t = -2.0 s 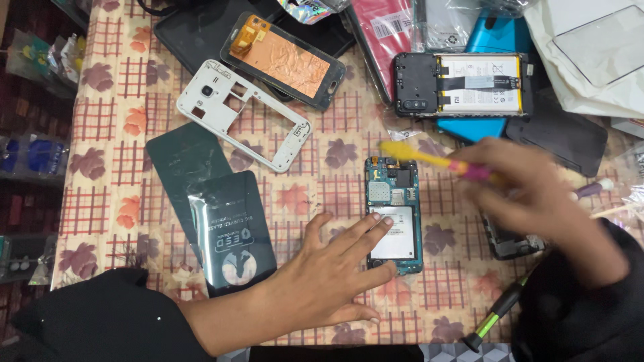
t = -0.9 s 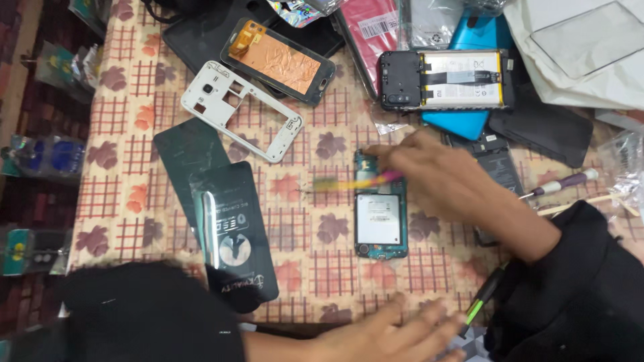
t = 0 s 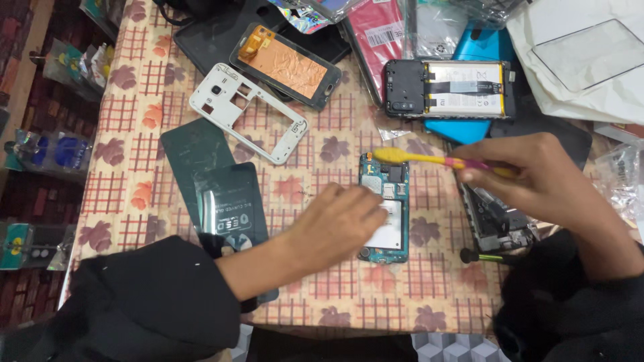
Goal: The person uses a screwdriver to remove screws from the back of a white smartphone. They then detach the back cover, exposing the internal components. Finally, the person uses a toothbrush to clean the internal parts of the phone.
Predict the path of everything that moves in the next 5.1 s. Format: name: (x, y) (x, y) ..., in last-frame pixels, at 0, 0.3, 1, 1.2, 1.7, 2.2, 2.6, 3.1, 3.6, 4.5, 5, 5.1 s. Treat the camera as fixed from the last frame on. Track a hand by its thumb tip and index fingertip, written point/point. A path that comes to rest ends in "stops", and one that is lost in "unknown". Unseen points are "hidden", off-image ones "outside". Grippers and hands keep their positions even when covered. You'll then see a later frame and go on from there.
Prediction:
yellow and pink toothbrush: (451, 162) (443, 176) (473, 208) (475, 205) (450, 227) (482, 227) (457, 250) (469, 265) (420, 295) (399, 333) stops
left hand: (367, 223)/(375, 212) (378, 265)/(352, 204) (370, 263)/(383, 220) (368, 263)/(383, 221) (368, 263)/(383, 221) (367, 252)/(368, 247) (377, 254)/(368, 245) (373, 248)/(371, 240) (373, 251)/(372, 243) (373, 250)/(371, 238) stops
right hand: (460, 179)/(454, 163) (456, 197)/(446, 179) (493, 219)/(472, 205) (494, 225)/(474, 211) (465, 242)/(438, 227) (501, 239)/(475, 225) (473, 258)/(447, 246) (489, 270)/(458, 258) (447, 292)/(396, 260) (410, 338)/(385, 271) (416, 340)/(386, 269) (416, 339)/(386, 268)

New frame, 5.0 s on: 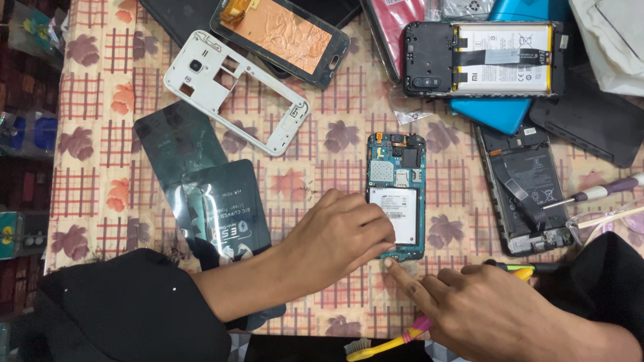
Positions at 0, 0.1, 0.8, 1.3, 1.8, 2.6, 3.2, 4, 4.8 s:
left hand: (388, 253)/(382, 239) (389, 252)/(381, 239) (383, 253)/(373, 248) (379, 258)/(365, 255) (378, 253)/(376, 247) (376, 267)/(363, 268) (385, 253)/(379, 245) (380, 252)/(375, 248) (387, 254)/(373, 238)
right hand: (430, 337)/(399, 263) (431, 336)/(399, 262) (439, 317)/(406, 267) (437, 317)/(410, 272) (430, 316)/(399, 264) (435, 320)/(419, 285) (435, 316)/(399, 268) (427, 311)/(396, 264) (432, 325)/(398, 266)

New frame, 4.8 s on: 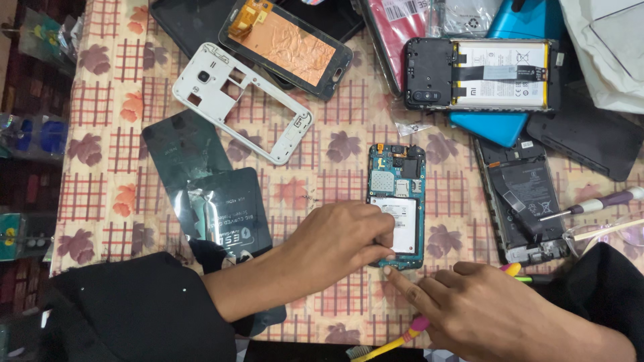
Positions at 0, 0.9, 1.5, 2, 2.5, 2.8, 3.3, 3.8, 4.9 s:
yellow and pink toothbrush: (416, 330) (477, 161) (520, 137) (441, 186) (438, 206) (439, 205) (544, 160) (476, 215) (438, 230)
white phone back frame: (243, 103) (245, 93) (392, 189) (372, 168) (364, 139) (366, 146) (389, 179) (394, 204) (395, 204)
left hand: (389, 259)/(376, 243) (285, 160)/(264, 138) (364, 258)/(361, 232) (351, 237)/(357, 217) (344, 218)/(349, 191) (347, 221)/(352, 195) (372, 244)/(373, 226) (368, 271)/(376, 243) (372, 237)/(372, 148)
right hand: (434, 332)/(400, 272) (487, 153)/(506, 142) (512, 137)/(517, 126) (456, 185)/(448, 170) (458, 208)/(453, 192) (458, 200)/(452, 189) (568, 132)/(571, 127) (459, 203)/(444, 177) (441, 226)/(419, 178)

